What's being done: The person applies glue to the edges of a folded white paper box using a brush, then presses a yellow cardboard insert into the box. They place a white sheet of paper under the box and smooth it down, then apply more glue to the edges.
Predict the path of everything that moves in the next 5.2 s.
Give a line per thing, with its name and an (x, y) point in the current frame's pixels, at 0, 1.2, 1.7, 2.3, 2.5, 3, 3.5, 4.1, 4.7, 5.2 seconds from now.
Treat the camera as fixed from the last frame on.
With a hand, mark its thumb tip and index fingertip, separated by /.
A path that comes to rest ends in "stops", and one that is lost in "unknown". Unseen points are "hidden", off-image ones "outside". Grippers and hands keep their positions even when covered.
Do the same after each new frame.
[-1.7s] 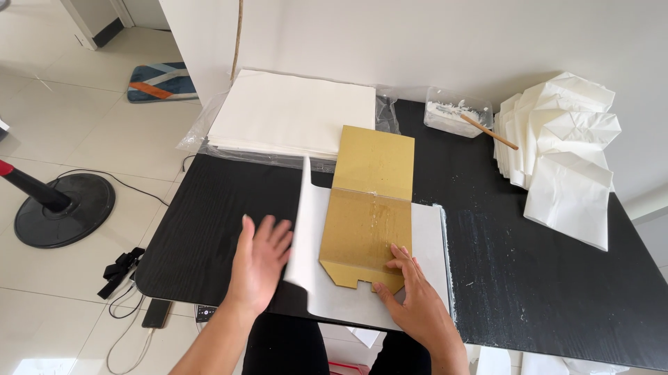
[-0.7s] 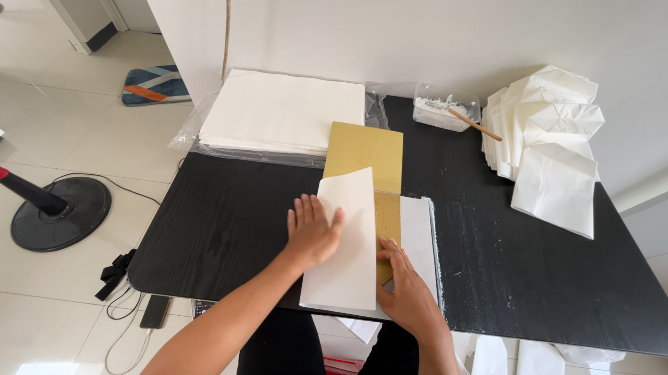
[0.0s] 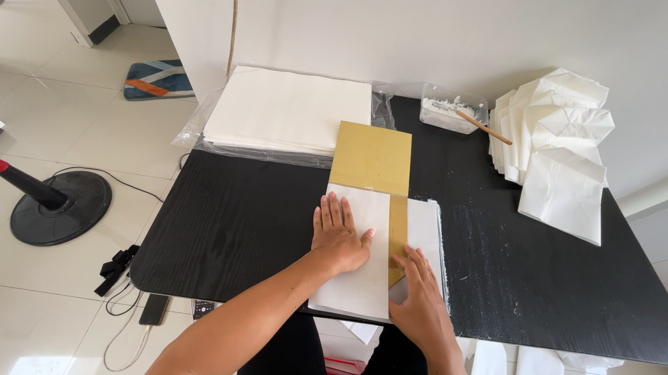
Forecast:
white paper sheet: (366, 255) (371, 253) (368, 254) (369, 251) (371, 252) (372, 251) (373, 254) (377, 240) (372, 247) (366, 249)
left hand: (371, 229)/(342, 199) (362, 225)/(346, 194) (363, 227)/(347, 195) (369, 231)/(345, 200) (369, 244)/(346, 208) (331, 332)/(328, 277) (366, 262)/(369, 222) (365, 277)/(387, 192) (366, 264)/(383, 203) (364, 263)/(380, 206)
right hand: (382, 292)/(393, 258) (396, 284)/(389, 275) (397, 273)/(402, 247) (382, 262)/(380, 239) (381, 261)/(381, 240) (386, 264)/(384, 240) (384, 264)/(384, 239) (397, 225)/(414, 188) (391, 215)/(416, 184) (404, 222)/(411, 191)

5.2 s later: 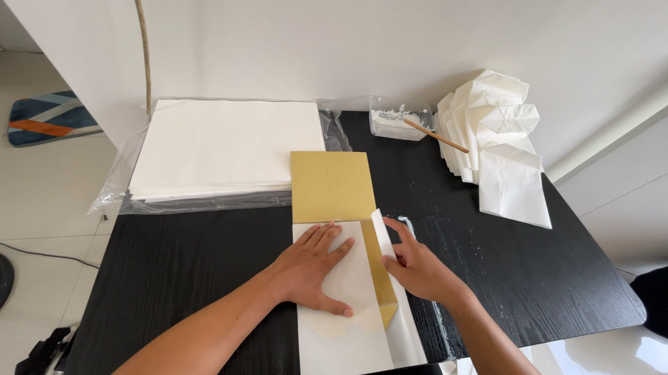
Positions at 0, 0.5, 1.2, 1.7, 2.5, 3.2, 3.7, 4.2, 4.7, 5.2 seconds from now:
white paper sheet: (350, 295) (346, 293) (346, 291) (350, 292) (348, 291) (356, 293) (364, 293) (365, 277) (356, 254) (354, 250)
wooden glue brush: (432, 133) (432, 133) (432, 133) (432, 133) (432, 133) (432, 133) (432, 133) (432, 133) (439, 114) (431, 116)
left hand: (352, 314)/(353, 240) (356, 313)/(356, 239) (359, 314)/(366, 251) (361, 315)/(368, 252) (360, 314)/(366, 250) (360, 304)/(360, 238) (416, 299)/(415, 266) (415, 289)/(419, 260) (399, 286)/(417, 259) (396, 274)/(413, 262)
right hand: (383, 257)/(382, 220) (367, 257)/(372, 227) (394, 309)/(384, 285) (410, 336)/(395, 297) (402, 342)/(391, 284) (428, 329)/(427, 310) (436, 314)/(444, 294) (487, 159)/(495, 135) (450, 112)/(444, 111) (442, 115)/(437, 113)

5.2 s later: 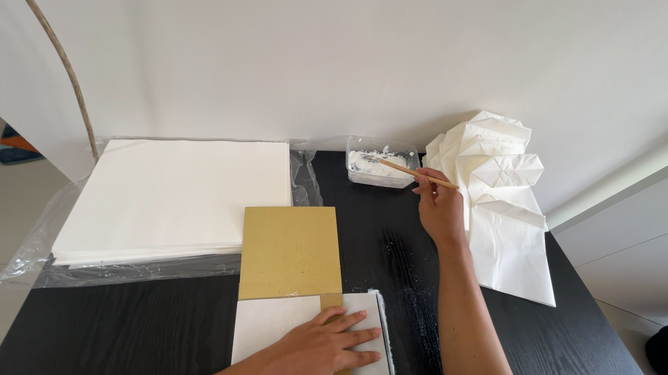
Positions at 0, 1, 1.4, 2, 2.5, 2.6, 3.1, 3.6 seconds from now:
white paper sheet: (308, 340) outside stops
wooden glue brush: (412, 172) (475, 218) (447, 233) (451, 238) (433, 241) (431, 241) (441, 231) (436, 232)
left hand: outside/(379, 359) outside/(373, 351) stops
right hand: (422, 177)/(417, 172) (457, 222)/(453, 228) (426, 243)/(424, 246) (427, 247)/(431, 245) (413, 256)/(421, 259) (411, 255)/(418, 259) (415, 247)/(421, 247) (414, 246)/(418, 246)

